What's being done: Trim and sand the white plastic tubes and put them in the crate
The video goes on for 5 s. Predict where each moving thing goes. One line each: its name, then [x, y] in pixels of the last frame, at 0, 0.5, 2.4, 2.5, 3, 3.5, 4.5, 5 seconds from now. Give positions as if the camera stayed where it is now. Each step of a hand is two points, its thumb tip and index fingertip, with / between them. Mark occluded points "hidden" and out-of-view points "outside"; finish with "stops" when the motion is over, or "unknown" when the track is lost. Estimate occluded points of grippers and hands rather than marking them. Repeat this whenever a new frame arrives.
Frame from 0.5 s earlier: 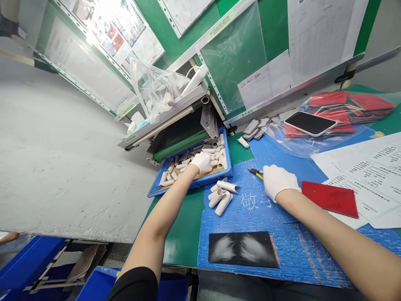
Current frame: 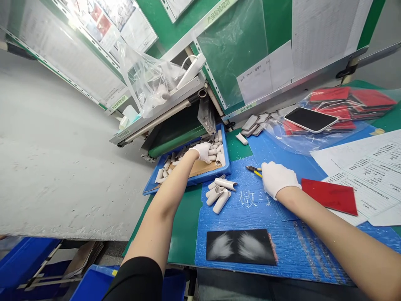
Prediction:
yellow-handled cutting pliers: [256, 171] [256, 172] [243, 168] [236, 177] [232, 185] [227, 193] [231, 189] [258, 166]
bunch of three white plastic tubes: hidden hidden hidden [213, 188] [214, 188] [210, 183] [211, 186] [220, 192]
right hand: [269, 172]/[265, 174] [269, 174]/[265, 174] [252, 176]/[246, 158] [247, 181]/[239, 162] [243, 185]/[235, 169] [238, 190]/[228, 173] [243, 191]/[232, 176] [259, 169]/[268, 161]

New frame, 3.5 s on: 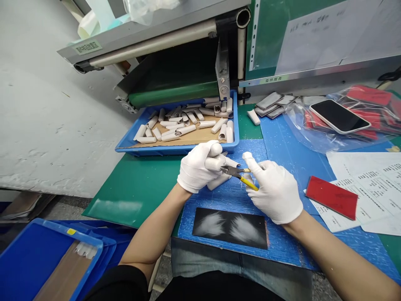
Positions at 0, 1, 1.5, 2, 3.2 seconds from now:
yellow-handled cutting pliers: [240, 175] [243, 171] [271, 152] [276, 160] [276, 160]
bunch of three white plastic tubes: [214, 158] [217, 162] [228, 172] [240, 183] [245, 169]
left hand: [221, 157]/[216, 154] [220, 160]/[216, 143] unknown
right hand: [250, 174]/[244, 153] [252, 176]/[244, 156] [270, 155]/[281, 150] [238, 180]/[234, 182] [235, 175]/[241, 163]

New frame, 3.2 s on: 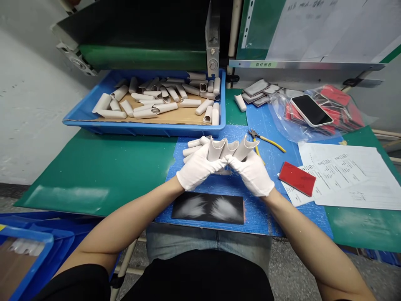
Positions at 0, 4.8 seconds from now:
bunch of three white plastic tubes: [231, 151] [225, 167]
right hand: [221, 157]/[227, 145] [224, 165]/[223, 150]

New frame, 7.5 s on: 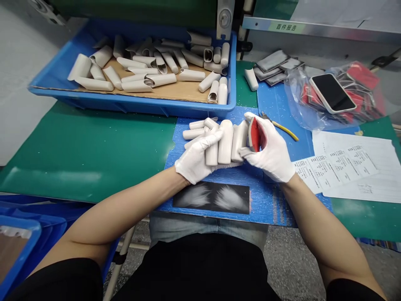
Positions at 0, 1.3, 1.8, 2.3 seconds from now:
red and black sanding pad: [254, 135] hidden [268, 143] [274, 146]
left hand: [225, 129]/[226, 120] [214, 121]/[225, 118] unknown

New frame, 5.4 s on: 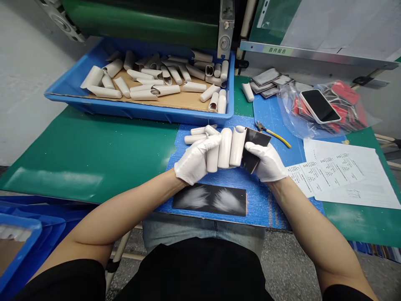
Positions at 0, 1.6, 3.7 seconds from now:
red and black sanding pad: [254, 148] [251, 150] [234, 165]
left hand: [222, 137]/[221, 135] [225, 137]/[231, 135] [229, 151]/[223, 137]
right hand: [242, 143]/[237, 130] [237, 147]/[234, 135] [230, 165]/[222, 160]

